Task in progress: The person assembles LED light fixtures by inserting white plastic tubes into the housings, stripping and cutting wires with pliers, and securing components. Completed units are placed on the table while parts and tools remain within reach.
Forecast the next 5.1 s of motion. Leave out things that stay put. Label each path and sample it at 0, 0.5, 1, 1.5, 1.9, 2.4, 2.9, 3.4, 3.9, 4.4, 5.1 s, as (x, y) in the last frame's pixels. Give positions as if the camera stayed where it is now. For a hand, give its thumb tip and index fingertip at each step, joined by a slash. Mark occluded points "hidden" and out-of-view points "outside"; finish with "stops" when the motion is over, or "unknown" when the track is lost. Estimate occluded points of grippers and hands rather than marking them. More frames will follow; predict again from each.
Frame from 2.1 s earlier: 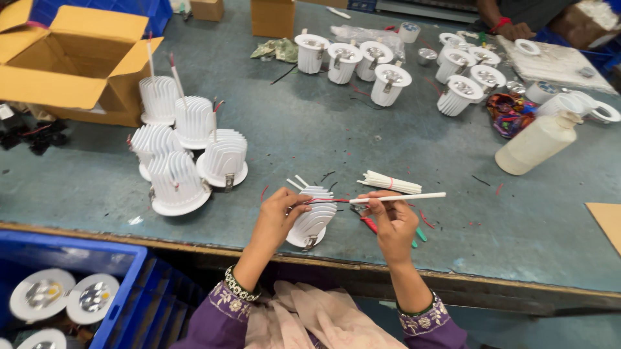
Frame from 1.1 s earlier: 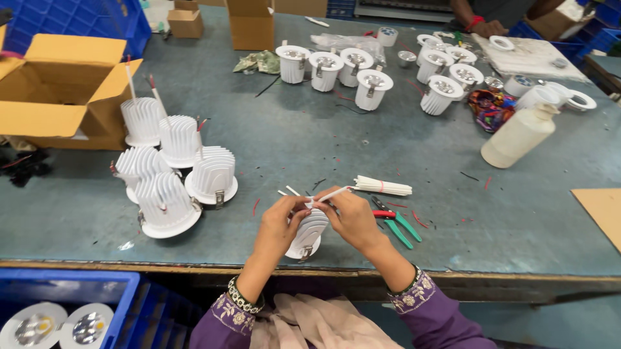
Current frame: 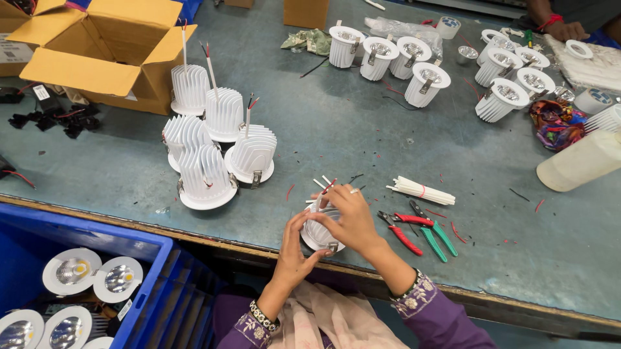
white plastic tube: (319, 199) (315, 197) (334, 203) hidden hidden hidden hidden hidden hidden hidden hidden
white finned LED light housing: (322, 229) (324, 229) (326, 226) (338, 225) stops
red and black lead wires: (329, 186) (315, 180) (323, 182) (365, 192) (370, 190) (379, 190) (390, 204) (388, 205) (388, 212) (387, 213) (390, 207)
red-handled wire cutters: (401, 226) (401, 226) (401, 226) (401, 226) (401, 226) (401, 226) (396, 221) (398, 221) (398, 232) (395, 232) (386, 229)
left hand: (330, 252)/(308, 213) (331, 255)/(310, 214) (318, 206)/(318, 187) (353, 197)/(350, 191) (359, 199)/(358, 192) (361, 198)/(364, 193) (365, 209)/(368, 207) (370, 208)/(372, 206) stops
right hand: (312, 216)/(322, 205) (313, 211)/(321, 206) (323, 211)/(330, 198) (362, 196)/(362, 191) (370, 193)/(369, 189) (403, 187)/(403, 181) (395, 235)/(409, 208) (390, 238)/(408, 205) (391, 251)/(400, 216) (393, 257)/(390, 220) (395, 248)/(380, 222)

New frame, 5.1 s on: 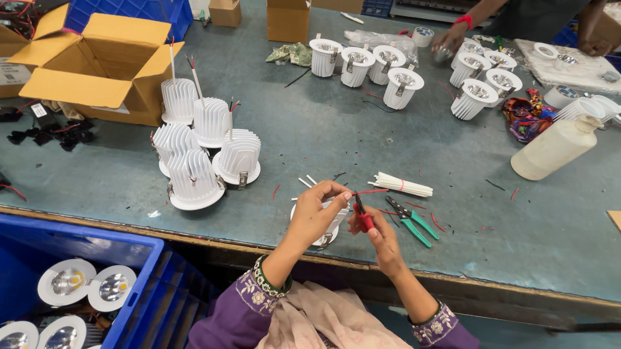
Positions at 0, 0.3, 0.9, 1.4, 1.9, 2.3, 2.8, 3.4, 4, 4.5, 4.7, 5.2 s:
red and black lead wires: (363, 192) (363, 196) (356, 200) (324, 195) (345, 214) (341, 221) (311, 216) (325, 223) stops
red-handled wire cutters: (363, 214) (364, 216) (385, 211) (372, 219) (380, 214) stops
green-handled wire stripper: (410, 219) (410, 219) (410, 219) (410, 219) (410, 219) (410, 219) (415, 216) (433, 217) (354, 232) (351, 230) (352, 231) (356, 237)
left hand: (347, 196)/(347, 194) (349, 198)/(348, 196) (352, 200)/(353, 196) (322, 205)/(324, 196) (339, 218)/(339, 211) (336, 224)/(334, 215) (310, 221)/(307, 216) (320, 227)/(319, 221) (324, 225)/(324, 218) stops
right hand: (371, 231)/(358, 210) (368, 235)/(360, 209) (397, 220)/(373, 209) (363, 226)/(371, 208) (348, 220)/(349, 214) (349, 223)/(349, 222) (408, 225)/(424, 207) (438, 217)/(432, 228) (360, 250)/(347, 216) (356, 248)/(347, 216) (354, 246)/(346, 223) (343, 249)/(362, 243)

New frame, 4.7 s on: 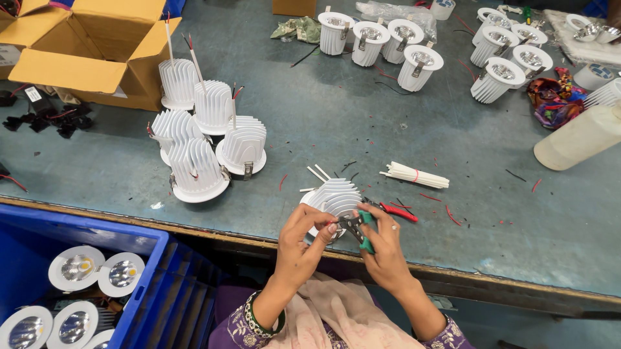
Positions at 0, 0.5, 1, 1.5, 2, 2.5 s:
green-handled wire stripper: (362, 228) (367, 234) (357, 237) (380, 222) (372, 225) (366, 213)
right hand: (364, 243)/(356, 220) (352, 246)/(372, 241) (349, 254)/(347, 249) (395, 229)/(373, 239) (366, 239)/(358, 235) (373, 226)/(360, 214)

